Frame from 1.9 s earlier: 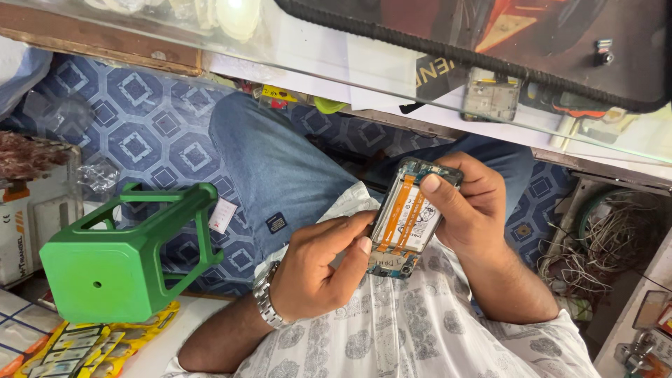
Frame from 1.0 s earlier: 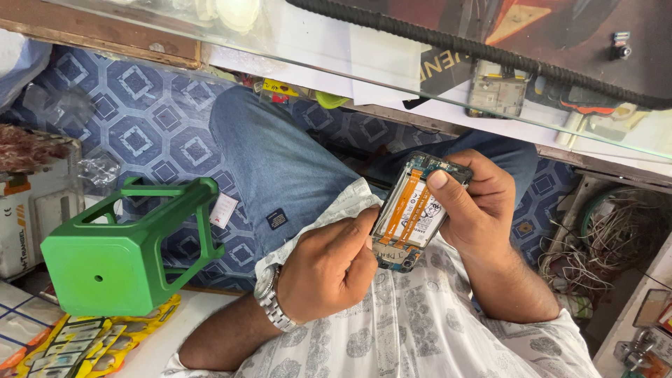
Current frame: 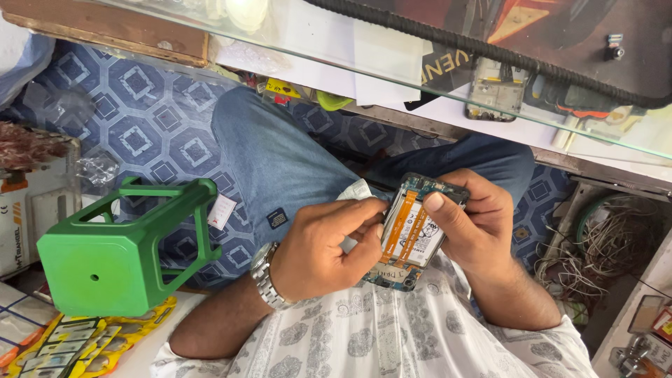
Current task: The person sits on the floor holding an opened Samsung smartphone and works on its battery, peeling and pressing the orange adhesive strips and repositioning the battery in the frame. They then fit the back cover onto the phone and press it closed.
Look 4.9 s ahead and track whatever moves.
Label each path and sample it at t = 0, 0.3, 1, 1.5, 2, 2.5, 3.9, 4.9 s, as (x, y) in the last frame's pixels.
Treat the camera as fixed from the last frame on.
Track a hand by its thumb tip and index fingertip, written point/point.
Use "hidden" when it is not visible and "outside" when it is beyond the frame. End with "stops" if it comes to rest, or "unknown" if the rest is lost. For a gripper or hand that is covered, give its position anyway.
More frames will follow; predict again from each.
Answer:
opened smartphone with exposed battery: (415, 232) (411, 236) (410, 245) (408, 253) (404, 257) (404, 251) (296, 214) (328, 211)
left hand: (377, 230)/(387, 211) (380, 219)/(390, 198) (387, 216)/(397, 193) (382, 227)/(402, 197) (379, 231)/(395, 200) (384, 230)/(392, 189) (308, 221)/(303, 193) (343, 225)/(347, 196)
right hand: (436, 200)/(431, 197) (431, 206)/(424, 202) (430, 220)/(423, 216) (419, 228)/(418, 226) (414, 231)/(413, 231) (419, 220)/(414, 223) (376, 240)/(371, 230) outside

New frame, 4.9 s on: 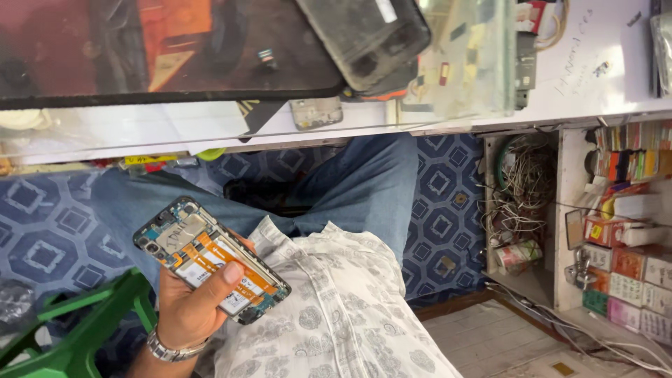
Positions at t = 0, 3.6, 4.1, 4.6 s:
opened smartphone with exposed battery: (212, 261) (257, 258) (267, 254) (267, 254)
left hand: (234, 269)/(227, 239) (276, 265)/(274, 242) (292, 264)/(293, 248) (293, 265)/(297, 247)

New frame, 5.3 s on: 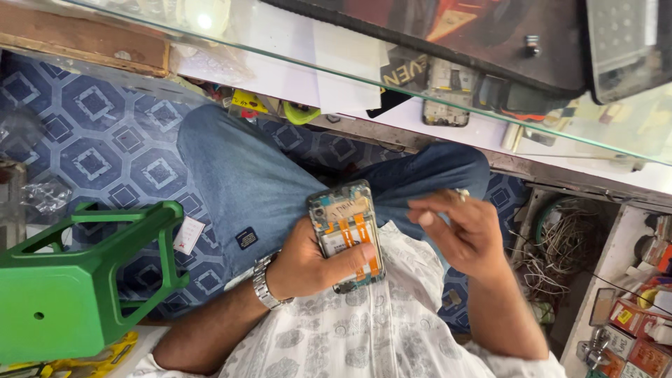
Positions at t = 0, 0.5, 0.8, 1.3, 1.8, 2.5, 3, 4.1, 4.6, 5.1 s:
opened smartphone with exposed battery: (346, 236) (362, 241) (360, 236) (364, 232) (360, 222) (371, 218) (373, 219) (350, 249) (345, 270) (344, 270)
left hand: (369, 253)/(370, 246) (375, 263)/(380, 250) (372, 251)/(387, 234) (373, 248)/(377, 243) (371, 236)/(376, 224) (351, 222)/(353, 219) (332, 262)/(348, 196) (347, 264)/(339, 246) (346, 289)/(331, 278) (337, 290)/(327, 283)
right hand: (421, 211)/(416, 201) (384, 201)/(377, 192) (396, 199)/(382, 179) (394, 205)/(385, 188) (398, 198)/(384, 186) (403, 204)/(394, 195) (405, 214)/(386, 213) (393, 220)/(379, 200) (358, 240)/(368, 211) (356, 240)/(362, 213)

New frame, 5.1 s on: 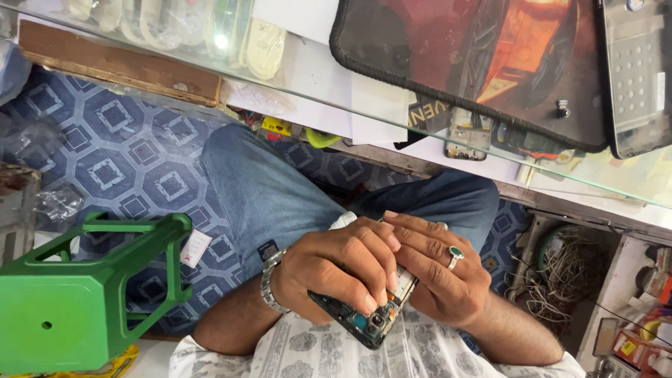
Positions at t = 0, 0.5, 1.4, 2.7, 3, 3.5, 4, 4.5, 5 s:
opened smartphone with exposed battery: (376, 293) (365, 242) (372, 246) (363, 320) (365, 321) (372, 318) (367, 320) (369, 314) (365, 304)
left hand: (371, 312)/(366, 306) (354, 250)/(344, 222) (363, 255)/(352, 226) outside/(331, 377) outside outside (378, 305)/(396, 296) (371, 311)/(390, 299) (365, 365)/(381, 297)
right hand: (383, 264)/(392, 240) (382, 266)/(384, 243) (410, 251)/(396, 248) (448, 317)/(384, 238) (383, 281)/(392, 242) (388, 270)/(400, 247) (382, 266)/(394, 246) (384, 263)/(401, 248) (386, 249)/(398, 238)

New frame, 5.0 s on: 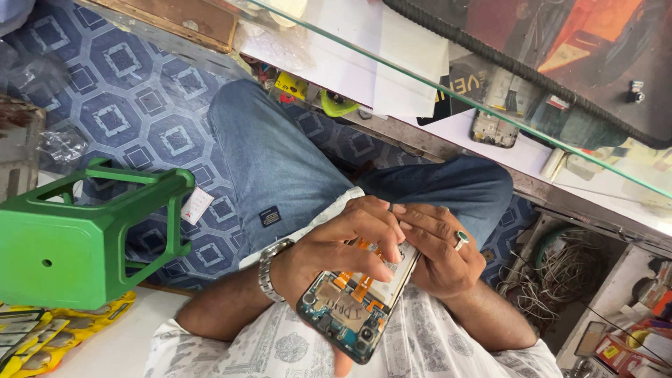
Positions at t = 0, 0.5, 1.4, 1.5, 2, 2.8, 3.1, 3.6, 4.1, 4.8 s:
opened smartphone with exposed battery: (365, 283) (378, 270) (411, 242) (412, 243) (394, 245) (396, 246) (393, 252) (388, 242) (389, 222) (394, 218)
left hand: (359, 344)/(384, 279) (365, 348)/(400, 267) (394, 318)/(397, 204) (395, 317)/(399, 209) (400, 275)/(395, 262) (396, 285)/(393, 270) (391, 283)/(387, 275) (385, 261)/(383, 244) (394, 247)/(393, 222) (400, 238)/(395, 219)
right hand: (393, 230)/(408, 220) (403, 219)/(420, 212) (452, 203)/(476, 211) (451, 201)/(474, 211) (412, 204)/(417, 195) (413, 212)/(432, 204) (412, 224)/(441, 201) (455, 266)/(452, 249) (437, 247)/(434, 237) (435, 241)/(434, 230)

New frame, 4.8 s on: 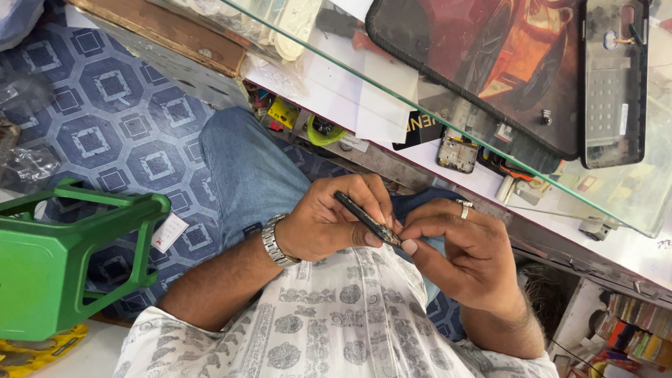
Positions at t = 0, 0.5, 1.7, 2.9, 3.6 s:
left hand: (378, 242)/(374, 223) (381, 239)/(378, 221) (379, 233)/(377, 213) (383, 228)/(380, 211) (383, 227)/(379, 209)

